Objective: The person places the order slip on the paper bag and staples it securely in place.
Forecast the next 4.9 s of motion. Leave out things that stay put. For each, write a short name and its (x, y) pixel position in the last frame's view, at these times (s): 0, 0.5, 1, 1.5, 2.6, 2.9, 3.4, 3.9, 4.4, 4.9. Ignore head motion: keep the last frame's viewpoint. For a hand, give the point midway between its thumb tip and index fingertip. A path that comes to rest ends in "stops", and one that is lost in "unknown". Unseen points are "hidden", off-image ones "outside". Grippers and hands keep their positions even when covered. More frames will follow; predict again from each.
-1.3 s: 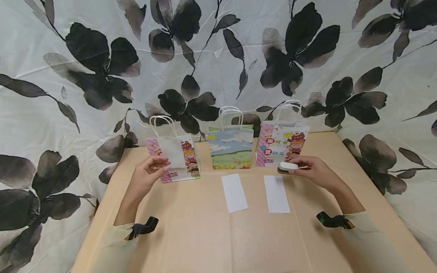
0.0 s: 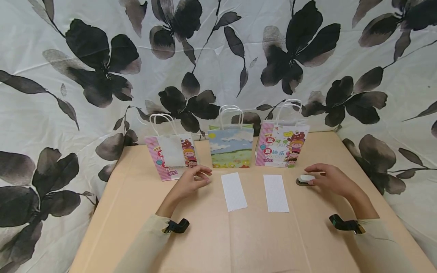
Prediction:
white paper order slip: (234, 192) (234, 192) (234, 192) (234, 192) (234, 192) (233, 191) (232, 176) (229, 161) (230, 152) (230, 149)
left hand: (209, 177) (217, 175) (222, 176) (223, 176) (224, 181) (224, 181) (224, 166) (221, 150) (220, 140) (221, 137)
right hand: (306, 177) (285, 163) (268, 151) (260, 148) (257, 149) (255, 143) (252, 132) (241, 127) (234, 130) (234, 131)

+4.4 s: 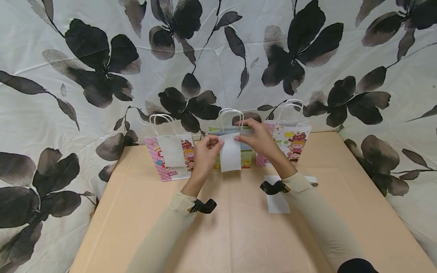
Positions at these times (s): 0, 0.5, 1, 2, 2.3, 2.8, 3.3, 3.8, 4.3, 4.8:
landscape print paper bag: (231, 148) (231, 150) (230, 152) (231, 157) stops
right hand: (235, 131) (235, 132) (235, 135) (235, 139) (234, 139) (234, 139) (234, 139) (243, 137) (261, 143) (279, 155)

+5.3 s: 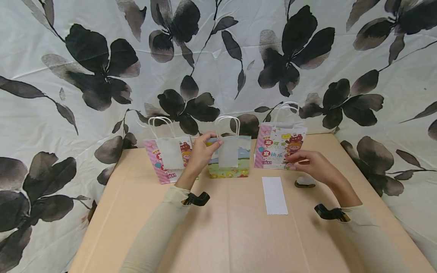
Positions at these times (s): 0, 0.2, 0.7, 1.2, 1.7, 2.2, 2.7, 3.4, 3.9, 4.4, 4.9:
small white and black stapler: (305, 182) (305, 182) (305, 182) (305, 182) (305, 183) (304, 183) (295, 174) (281, 157) (272, 149) (266, 136) (258, 127)
right hand: (290, 164) (295, 167) (301, 174) (302, 178) (305, 182) (304, 185) (293, 174) (282, 158) (273, 149) (266, 132) (260, 122)

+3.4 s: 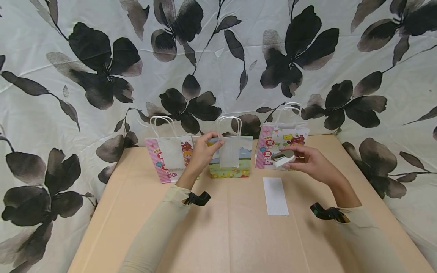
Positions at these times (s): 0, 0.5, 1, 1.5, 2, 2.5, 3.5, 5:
small white and black stapler: (283, 159) (274, 151) (268, 137) (259, 127) (250, 120) (236, 124) (230, 129) (229, 127)
right hand: (283, 159) (275, 150) (268, 133) (262, 122) (251, 116) (236, 119) (230, 122) (230, 124)

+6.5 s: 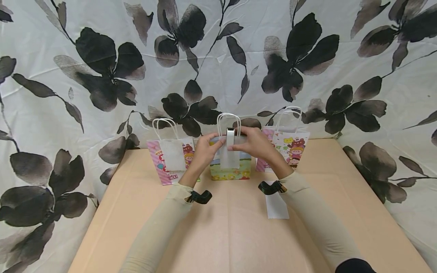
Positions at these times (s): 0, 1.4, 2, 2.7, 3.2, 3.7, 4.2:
small white and black stapler: (230, 138) (231, 138) (230, 138) (234, 128) (243, 124) (263, 129) (281, 149)
right hand: (229, 141) (230, 140) (229, 140) (229, 126) (240, 125) (258, 131) (277, 152)

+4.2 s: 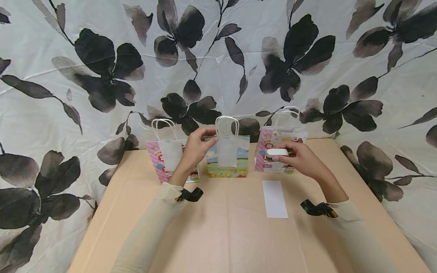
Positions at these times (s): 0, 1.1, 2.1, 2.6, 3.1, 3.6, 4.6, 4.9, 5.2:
small white and black stapler: (277, 153) (309, 184) (309, 190) stops
left hand: (216, 135) (217, 158) (250, 187) (258, 188) (266, 185) (267, 185) (266, 186) (267, 189) (267, 191)
right hand: (275, 156) (307, 185) (304, 167) (305, 141) (302, 131) (297, 129) stops

